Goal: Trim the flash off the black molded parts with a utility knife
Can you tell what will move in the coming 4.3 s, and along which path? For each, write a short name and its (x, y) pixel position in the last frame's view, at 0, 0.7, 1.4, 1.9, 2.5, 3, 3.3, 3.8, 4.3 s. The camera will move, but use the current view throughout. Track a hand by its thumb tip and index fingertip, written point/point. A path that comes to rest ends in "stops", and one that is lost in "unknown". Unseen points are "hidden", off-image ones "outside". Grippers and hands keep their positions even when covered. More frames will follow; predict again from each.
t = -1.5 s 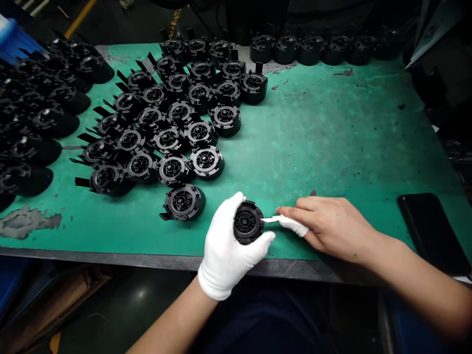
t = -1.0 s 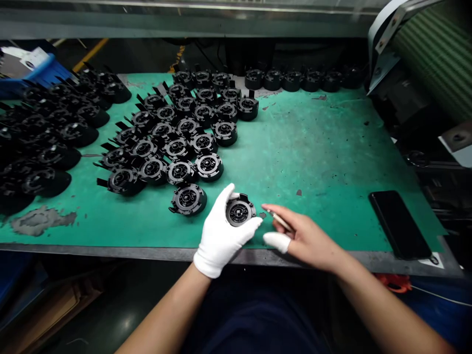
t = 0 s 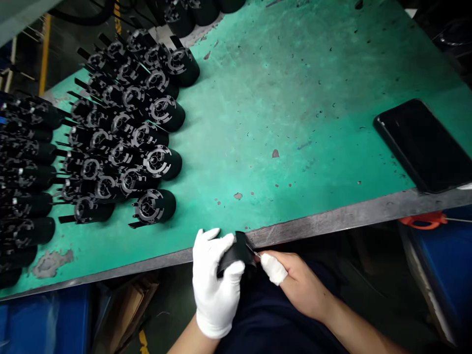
black round molded part: (236, 254) (232, 264) outside (223, 270) (229, 257) (232, 259) (231, 259) (234, 261) (232, 265)
slim utility knife: (258, 256) (271, 263) (280, 288) (266, 254) (254, 253) (253, 256) (252, 253) stops
right hand: (264, 257)/(262, 277) (252, 276)/(251, 251) (244, 310)/(228, 298) (270, 264)/(256, 259) (261, 262)/(244, 256) (260, 259)/(248, 271) (258, 257)/(251, 272) (259, 260)/(255, 276) (257, 258)/(251, 272)

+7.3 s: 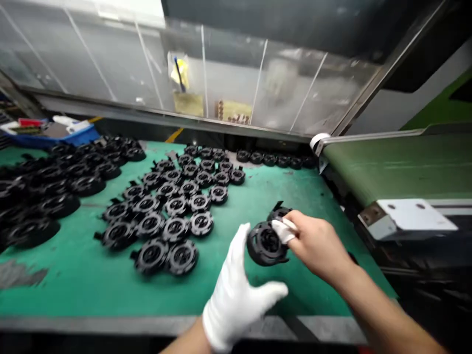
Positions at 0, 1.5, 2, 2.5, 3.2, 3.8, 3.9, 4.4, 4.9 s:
black round molded part: (280, 218) (235, 309) (248, 305) (243, 297) (245, 300) (232, 295) (232, 292) (235, 286) (239, 289)
slim utility knife: (288, 225) (262, 334) (297, 338) (269, 307) (287, 275) (255, 292) (256, 286) (274, 281) (257, 278)
left hand: (272, 281)/(254, 244) (42, 305)/(45, 286) (262, 327)/(243, 266) (258, 320)/(241, 263) (246, 320)/(254, 273) (248, 306)/(230, 263) (246, 305)/(231, 263) (240, 302)/(229, 250) (243, 301)/(237, 258)
right hand: (287, 227)/(290, 230) (256, 344)/(256, 313) outside/(295, 337) (293, 312)/(275, 291) (304, 293)/(290, 274) (271, 300)/(253, 286) (279, 284)/(264, 271) (284, 293)/(271, 282) (270, 281)/(257, 273)

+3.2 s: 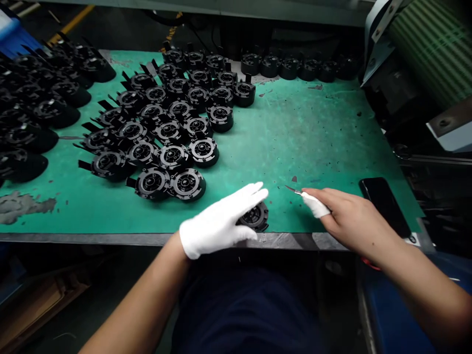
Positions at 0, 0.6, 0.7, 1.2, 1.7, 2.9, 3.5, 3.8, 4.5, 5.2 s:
black round molded part: (253, 214) (238, 211) (238, 209) (241, 202) (246, 205) (251, 209) (253, 209) (253, 210) (255, 211) (253, 207)
slim utility knife: (299, 193) (263, 208) (264, 204) (284, 199) (266, 196) (268, 215) (274, 218) (275, 218) (281, 214) (266, 211)
left hand: (255, 230)/(264, 190) (256, 219)/(233, 183) (254, 219)/(235, 183) (248, 215)/(230, 165) (251, 215)/(242, 178) (275, 230)/(246, 184) (276, 231)/(258, 186) (277, 232)/(258, 188) (277, 233)/(258, 187) (275, 225)/(249, 180)
right hand: (318, 206)/(302, 192) (281, 214)/(261, 203) (290, 200)/(273, 191) (296, 207)/(281, 199) (281, 197)/(266, 192) (288, 226)/(273, 212) (296, 234)/(277, 215) (298, 233)/(278, 213) (297, 231)/(284, 214) (288, 218)/(269, 207)

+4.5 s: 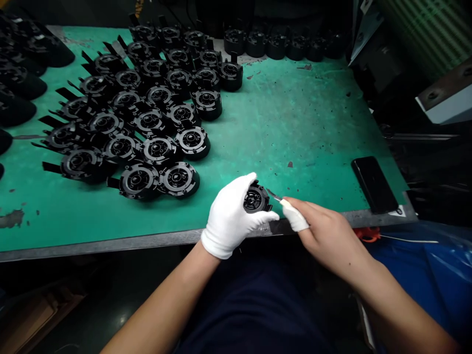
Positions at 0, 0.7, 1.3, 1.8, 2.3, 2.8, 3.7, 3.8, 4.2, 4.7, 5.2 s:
slim utility knife: (280, 201) (265, 199) (267, 199) (273, 198) (269, 203) (269, 199) (272, 187) (271, 188) (271, 188) (275, 199) (275, 196)
left hand: (278, 220)/(256, 175) (277, 212)/(246, 169) (278, 212)/(245, 170) (279, 214)/(246, 169) (280, 213)/(247, 169) (279, 215)/(247, 170) (280, 216)/(250, 171) (279, 215)/(250, 171) (279, 214)/(250, 171) (279, 213)/(250, 172) (276, 211)/(242, 172)
right hand: (298, 216)/(283, 200) (288, 204)/(267, 195) (290, 206)/(271, 195) (288, 209)/(277, 207) (283, 215)/(272, 214) (291, 209)/(279, 209) (292, 192)/(273, 184) (292, 191)/(273, 183) (293, 191)/(273, 185) (297, 211)/(276, 199) (287, 211)/(271, 203)

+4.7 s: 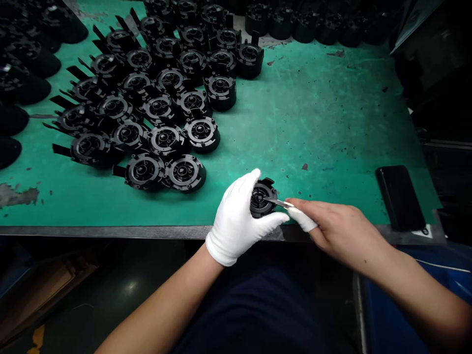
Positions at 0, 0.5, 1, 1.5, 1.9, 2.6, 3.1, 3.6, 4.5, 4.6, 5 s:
slim utility knife: (284, 205) (285, 201) (288, 195) (279, 208) (278, 208) (280, 186) (280, 209) (284, 212) (276, 204) (276, 203) (284, 211)
left hand: (288, 222)/(261, 174) (286, 219)/(252, 173) (282, 231)/(240, 178) (283, 220)/(255, 175) (285, 220)/(256, 177) (274, 250)/(239, 204) (276, 227)/(254, 179) (278, 225)/(253, 184) (280, 220)/(257, 191) (279, 219)/(257, 192) (283, 221)/(258, 192)
right hand: (308, 220)/(286, 204) (297, 219)/(280, 208) (306, 208)/(285, 191) (305, 225)/(281, 205) (303, 228)/(279, 205) (296, 207)/(278, 190) (300, 224)/(281, 208) (300, 228)/(284, 213) (298, 216)/(283, 199) (297, 213)/(282, 197) (302, 222)/(289, 208)

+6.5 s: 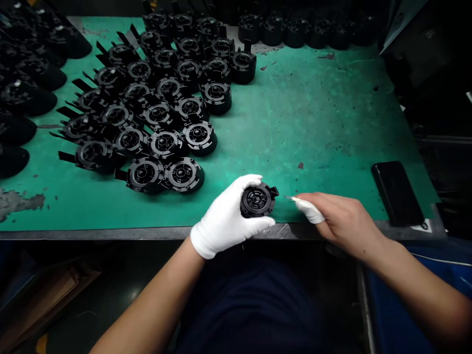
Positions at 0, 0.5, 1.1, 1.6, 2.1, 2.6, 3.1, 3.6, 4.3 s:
slim utility knife: (295, 200) (291, 199) (278, 220) (279, 215) (281, 221) (292, 199) (279, 196) stops
left hand: (272, 221)/(264, 181) (277, 224)/(264, 186) (286, 226)/(263, 187) (288, 229)/(264, 187) (285, 227)/(266, 183) (269, 211)/(247, 166) (264, 212)/(258, 173) (273, 211)/(258, 177) (271, 208)/(259, 177)
right hand: (307, 210)/(293, 202) (307, 210)/(293, 199) (307, 238)/(280, 220) (302, 232)/(279, 216) (309, 234)/(280, 220) (310, 210)/(291, 198) (305, 201)/(283, 190) (304, 206)/(284, 192) (299, 207)/(282, 192)

